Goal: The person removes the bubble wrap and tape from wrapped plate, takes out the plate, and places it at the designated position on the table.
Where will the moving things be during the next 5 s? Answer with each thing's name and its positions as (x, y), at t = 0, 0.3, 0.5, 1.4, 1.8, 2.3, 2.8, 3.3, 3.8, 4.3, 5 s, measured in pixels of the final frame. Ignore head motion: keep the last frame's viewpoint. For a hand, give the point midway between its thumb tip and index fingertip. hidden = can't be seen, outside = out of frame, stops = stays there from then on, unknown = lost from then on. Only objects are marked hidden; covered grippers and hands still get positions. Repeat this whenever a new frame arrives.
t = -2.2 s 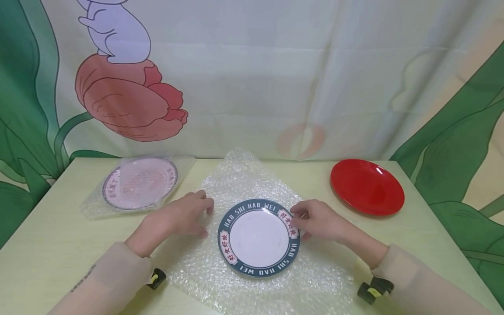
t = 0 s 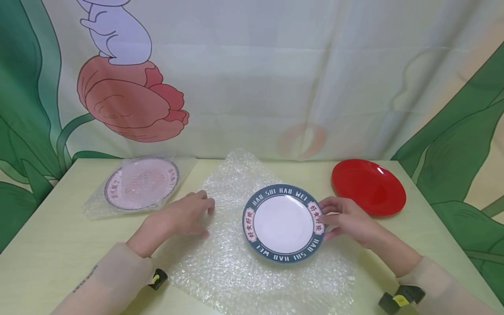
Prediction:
white plate with teal lettered rim: (283, 223) (291, 219) (297, 215) (321, 199) (331, 195) (344, 190) (359, 186) (372, 187) stops
right hand: (303, 206) (310, 204) (317, 202) (336, 195) (344, 194) (354, 193) (368, 195) (374, 198) (382, 198) stops

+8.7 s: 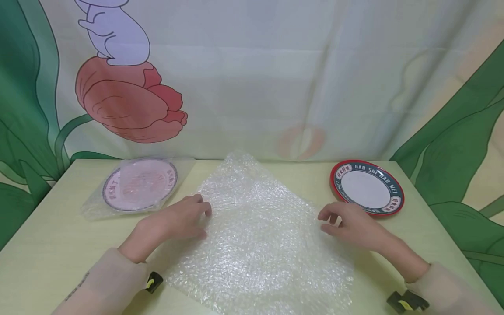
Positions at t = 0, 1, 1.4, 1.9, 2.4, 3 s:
left hand: (208, 219) (206, 215) (195, 198) (179, 182) (155, 171) (124, 178)
right hand: (308, 216) (297, 224) stops

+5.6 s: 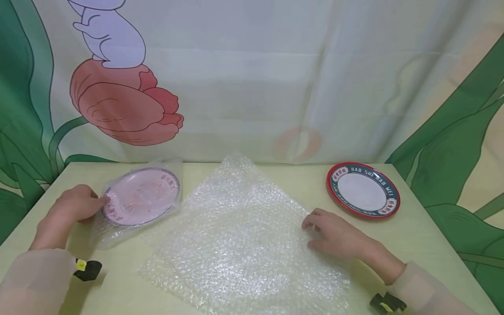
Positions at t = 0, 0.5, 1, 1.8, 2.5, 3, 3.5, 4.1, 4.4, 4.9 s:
bubble-wrapped pink patterned plate: hidden hidden (141, 196) (141, 196) (139, 199) (135, 198) (128, 195) (139, 200) (149, 203) (164, 209)

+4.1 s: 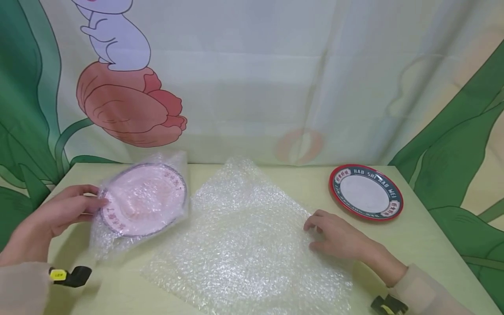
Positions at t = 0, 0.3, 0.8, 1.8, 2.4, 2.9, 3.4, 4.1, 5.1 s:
bubble-wrapped pink patterned plate: (143, 200) (152, 204) (167, 210) (196, 227) (210, 234) (224, 237) (234, 238) (245, 238) (251, 238)
left hand: (118, 193) (125, 194) (141, 196) (168, 204) (184, 209) (196, 210) (204, 209) (212, 210) (216, 213)

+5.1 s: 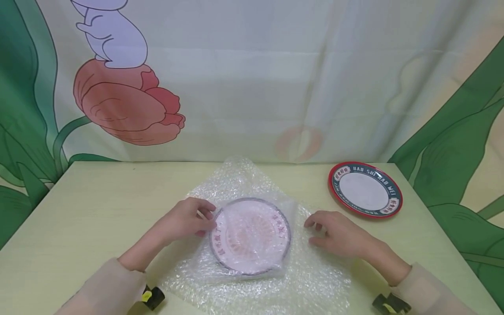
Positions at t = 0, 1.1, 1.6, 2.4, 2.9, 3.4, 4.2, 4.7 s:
left hand: (215, 212) (219, 204) (226, 205) (247, 227) (253, 235) (256, 239) stops
right hand: (297, 225) (295, 225) (294, 222) (282, 231) (278, 238) (276, 241) (276, 243) (275, 247)

